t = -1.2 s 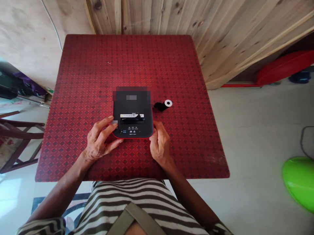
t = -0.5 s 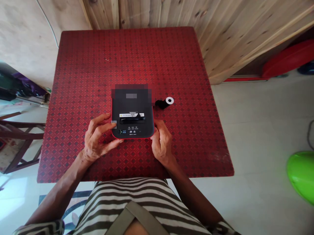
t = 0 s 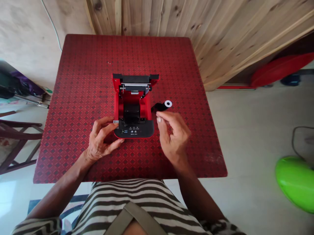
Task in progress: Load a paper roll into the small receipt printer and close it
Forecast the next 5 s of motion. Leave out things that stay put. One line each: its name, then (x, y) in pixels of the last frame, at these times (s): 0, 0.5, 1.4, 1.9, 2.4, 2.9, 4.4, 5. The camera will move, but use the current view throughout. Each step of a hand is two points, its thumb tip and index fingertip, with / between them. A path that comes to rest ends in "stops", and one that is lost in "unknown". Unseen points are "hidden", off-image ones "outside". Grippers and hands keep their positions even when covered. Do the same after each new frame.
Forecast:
black and red receipt printer lid: (135, 82) (135, 82) (135, 82) (135, 82) (135, 82) (135, 82) (135, 82) (135, 100)
black paper roll with white ends: (132, 112) (128, 112) (151, 148) (151, 148) (151, 148) (151, 148) (151, 148) hidden
black paper roll with white ends: (166, 105) (166, 105) (166, 105) (166, 105) (212, 153) (129, 108) (131, 114) hidden
left hand: (123, 138)/(117, 124) (121, 139)/(117, 124) (122, 138)/(117, 123) (122, 138)/(116, 123) (123, 138)/(117, 123) (122, 140)/(117, 124) (114, 129)/(108, 107) (130, 142)/(132, 101)
right hand: (157, 119)/(151, 114) (131, 109)/(129, 110) (152, 153)/(147, 144) (166, 114)/(170, 103) (199, 161)/(174, 139) (138, 109)/(129, 109) (132, 129)/(127, 122) (140, 127)/(133, 127)

